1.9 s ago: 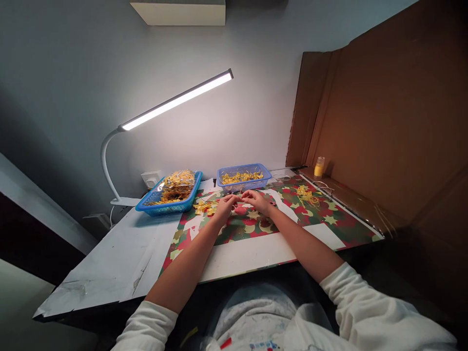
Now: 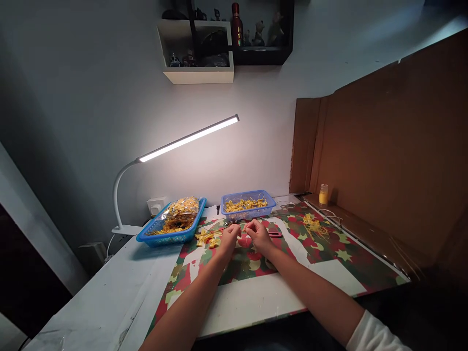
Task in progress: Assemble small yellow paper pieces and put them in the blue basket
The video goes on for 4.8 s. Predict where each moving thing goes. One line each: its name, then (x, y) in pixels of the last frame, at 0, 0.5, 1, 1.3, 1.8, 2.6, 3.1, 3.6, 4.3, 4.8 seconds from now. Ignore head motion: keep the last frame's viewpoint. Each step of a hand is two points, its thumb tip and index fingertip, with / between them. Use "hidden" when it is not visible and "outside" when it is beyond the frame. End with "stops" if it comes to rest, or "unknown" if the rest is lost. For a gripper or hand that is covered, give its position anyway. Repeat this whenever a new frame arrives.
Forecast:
needle with thin thread: (242, 228) (242, 229) (242, 231) (242, 233) (243, 232) (241, 230) (247, 223) (253, 219) (242, 226) (240, 226)
left hand: (239, 229)/(238, 236) (239, 227)/(240, 229) (240, 229)/(239, 231) (241, 227)/(240, 229) (243, 228)/(241, 229) (241, 219)/(236, 228) (243, 225)/(241, 224) (245, 227)/(244, 224) (242, 227)/(241, 223) (235, 225)/(235, 223)
right hand: (246, 229)/(247, 229) (242, 232)/(246, 227) (244, 234)/(241, 235) (242, 234)/(240, 234) (242, 233)/(241, 235) (247, 232)/(249, 232) (249, 227)/(252, 231) (261, 213)/(261, 221) (244, 232)/(245, 235) (245, 234)/(246, 237)

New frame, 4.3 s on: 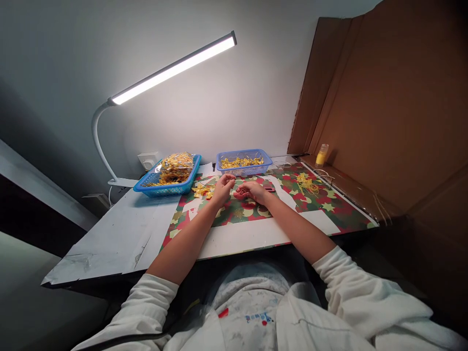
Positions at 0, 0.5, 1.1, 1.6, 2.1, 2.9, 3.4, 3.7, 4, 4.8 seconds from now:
needle with thin thread: (236, 181) (233, 181) hidden hidden hidden hidden hidden hidden hidden (248, 177)
left hand: (236, 182)/(235, 179) (229, 181)/(229, 178) (226, 182)/(225, 179) (226, 183)/(225, 180) (225, 183)/(224, 180) (223, 184)/(222, 181) (222, 184)/(221, 181) (221, 184)/(221, 181) (222, 183)/(221, 180) (239, 194)/(242, 191)
right hand: (237, 187)/(238, 190) (239, 189)/(239, 191) (240, 188)/(240, 191) (241, 188)/(242, 191) (243, 188)/(244, 191) (245, 187)/(247, 188) (248, 186)/(248, 187) (247, 185)/(248, 187) (247, 182)/(246, 184) (258, 172)/(259, 176)

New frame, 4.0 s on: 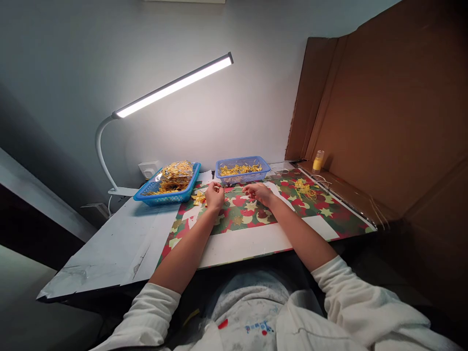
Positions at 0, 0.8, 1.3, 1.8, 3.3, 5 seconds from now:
left hand: (221, 190)/(221, 188) (238, 201)/(241, 198) (242, 189)/(244, 186) (241, 185)/(237, 192) (241, 187)/(239, 194) (257, 202)/(257, 207)
right hand: (246, 189)/(245, 191) (256, 179)/(257, 183) (247, 185)/(248, 190) (253, 197)/(259, 192) (245, 185)/(248, 194) (237, 189)/(236, 193)

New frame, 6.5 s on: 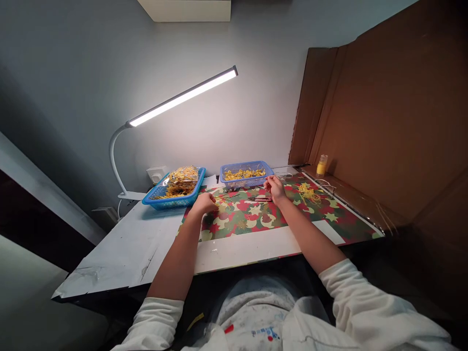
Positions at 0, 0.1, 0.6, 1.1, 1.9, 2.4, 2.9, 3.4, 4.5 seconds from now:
small folded yellow paper piece: hidden hidden (233, 194) (239, 197) (242, 194) stops
needle with thin thread: (265, 180) (262, 181) (244, 192) (243, 194) (246, 192) hidden hidden hidden hidden
left hand: (216, 211)/(214, 205) (215, 210)/(215, 203) (236, 199)/(232, 194) (243, 204)/(242, 191) (241, 196)/(232, 194) (240, 197)/(239, 190) stops
right hand: (265, 174)/(267, 180) (261, 176)/(263, 182) (244, 192)/(244, 194) (242, 194)/(241, 195) (245, 190)/(245, 193) (246, 196)/(247, 201) (248, 198)/(246, 201) (247, 199)/(246, 202) (244, 197)/(240, 198)

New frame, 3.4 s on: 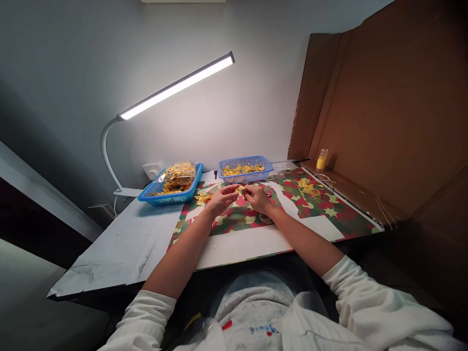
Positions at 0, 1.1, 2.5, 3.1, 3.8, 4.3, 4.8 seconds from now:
small folded yellow paper piece: (241, 189) (242, 190) (240, 191) (241, 202) stops
needle with thin thread: hidden hidden (241, 186) (267, 169) (299, 164) (297, 165) (295, 165)
left hand: (239, 194)/(238, 186) (239, 194)/(239, 186) (242, 196)/(241, 189) (243, 204)/(243, 197) (245, 210)/(247, 202) (242, 206)/(245, 202) (241, 204)/(245, 199)
right hand: (246, 195)/(245, 198) (242, 193)/(238, 194) (240, 193)/(236, 195) (270, 165)/(272, 168) (298, 163)/(299, 164) (300, 159)/(297, 167) (296, 160)/(295, 167)

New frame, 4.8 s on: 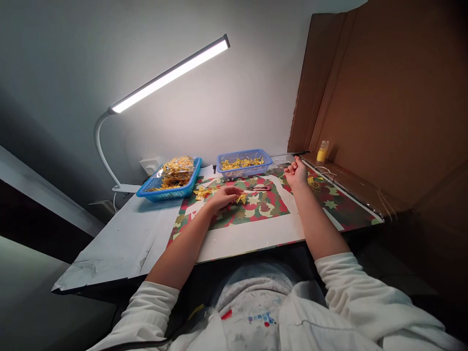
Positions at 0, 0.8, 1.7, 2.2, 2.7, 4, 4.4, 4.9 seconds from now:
needle with thin thread: (295, 158) (285, 159) (268, 167) (239, 185) stops
left hand: (240, 198)/(244, 193) (229, 188)/(227, 183) (228, 189)/(229, 184) (234, 183)/(233, 181) (239, 184)/(239, 182) (241, 188)/(238, 185) stops
right hand: (296, 153)/(295, 160) (283, 155)/(285, 160) (265, 163)/(268, 166) (240, 189)/(241, 191) (240, 191)/(241, 194) (240, 191)/(242, 194) (238, 189)/(241, 192) (238, 189)/(237, 186)

